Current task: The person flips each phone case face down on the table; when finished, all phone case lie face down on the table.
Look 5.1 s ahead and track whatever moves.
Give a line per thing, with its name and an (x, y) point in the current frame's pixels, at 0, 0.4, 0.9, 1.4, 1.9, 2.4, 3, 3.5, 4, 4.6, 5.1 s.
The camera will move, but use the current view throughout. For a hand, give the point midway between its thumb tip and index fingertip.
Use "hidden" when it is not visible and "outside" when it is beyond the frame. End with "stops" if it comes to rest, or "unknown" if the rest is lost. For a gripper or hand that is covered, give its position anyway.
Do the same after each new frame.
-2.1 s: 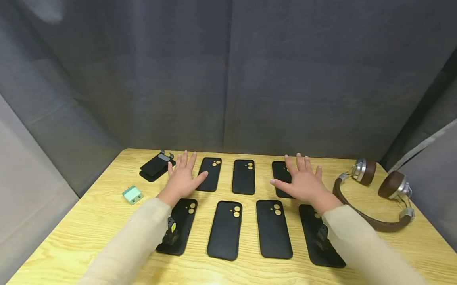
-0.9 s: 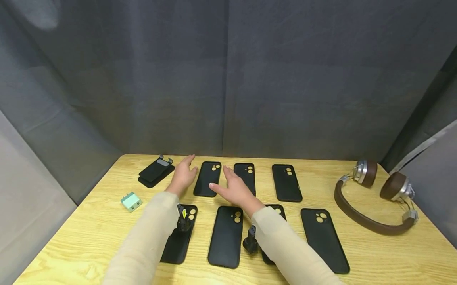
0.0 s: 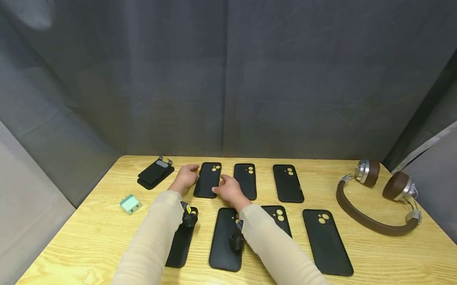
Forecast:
black phone case: (208, 180) (208, 180) (208, 180) (206, 179) (205, 177) (208, 178) (208, 176) (209, 177) (209, 170) (206, 166) (205, 169)
left hand: (207, 169) (207, 173) (207, 171) (206, 169) (209, 165) (215, 165) (215, 165) (217, 165) (210, 167) (208, 170) (203, 170)
right hand: (224, 180) (223, 183) (223, 183) (221, 184) (216, 187) (215, 187) (211, 177) (213, 180) (217, 172) (216, 171) (219, 177)

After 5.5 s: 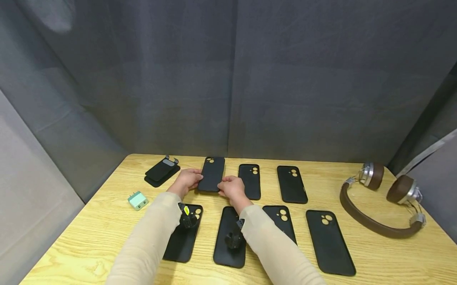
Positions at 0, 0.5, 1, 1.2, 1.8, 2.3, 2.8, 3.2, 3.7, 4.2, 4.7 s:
left hand: (210, 173) (211, 178) (211, 179) (211, 179) (207, 175) (222, 164) (235, 164) (242, 170) (245, 172) stops
right hand: (226, 180) (228, 183) (226, 187) (226, 187) (229, 183) (242, 168) (264, 166) (269, 175) (266, 181) stops

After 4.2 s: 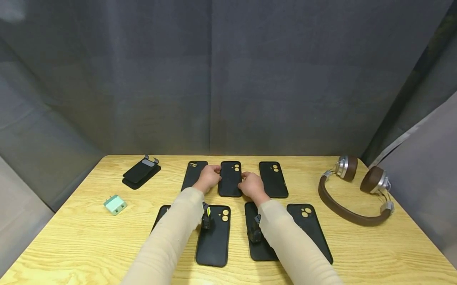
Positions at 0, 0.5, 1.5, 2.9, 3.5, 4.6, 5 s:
black phone case: (230, 179) (230, 179) (222, 176) (223, 176) (223, 176) (224, 167) (224, 164)
left hand: (228, 172) (227, 171) (225, 163) (229, 164) (230, 164) (227, 167) (228, 169)
right hand: (247, 178) (248, 178) (236, 184) (231, 178) (226, 178) (231, 170) (233, 168)

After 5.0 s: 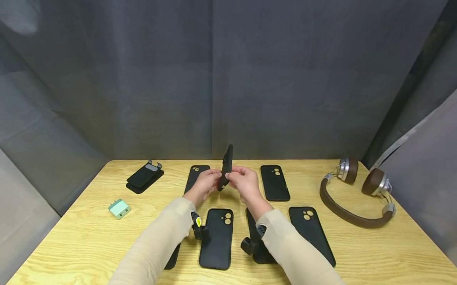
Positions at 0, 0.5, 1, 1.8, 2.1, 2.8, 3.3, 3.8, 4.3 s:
black phone case: (226, 167) (229, 168) (231, 175) (233, 184) stops
left hand: (230, 172) (228, 171) (230, 177) (231, 185) (231, 186) (231, 188) (230, 184) (239, 174) (256, 173)
right hand: (235, 171) (243, 175) (249, 183) (249, 191) (248, 191) (248, 192) (249, 189) (260, 180) (280, 176)

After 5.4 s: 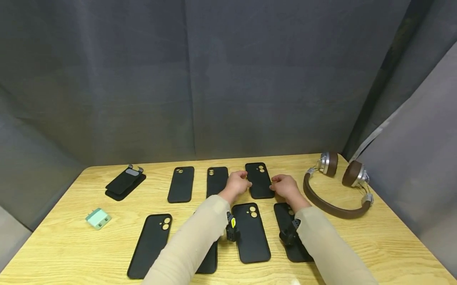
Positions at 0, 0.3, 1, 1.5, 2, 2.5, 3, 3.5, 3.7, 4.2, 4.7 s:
left hand: (255, 177) (256, 177) (255, 178) (253, 171) (253, 168) (255, 168) (258, 169) stops
right hand: (276, 181) (276, 182) (277, 182) (272, 182) (267, 186) (265, 187) (265, 187) (264, 182) (263, 182) (261, 183) (261, 179)

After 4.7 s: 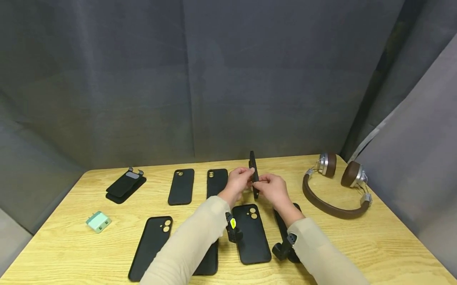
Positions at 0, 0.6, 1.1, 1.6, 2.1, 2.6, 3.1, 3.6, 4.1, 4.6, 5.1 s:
left hand: (259, 169) (253, 175) (258, 178) (257, 180) (258, 185) (257, 187) (257, 189) (258, 188) (255, 183) (243, 182) (214, 195)
right hand: (261, 180) (263, 173) (272, 173) (279, 176) (279, 184) (277, 189) (275, 191) (275, 191) (272, 183) (254, 184) (232, 196)

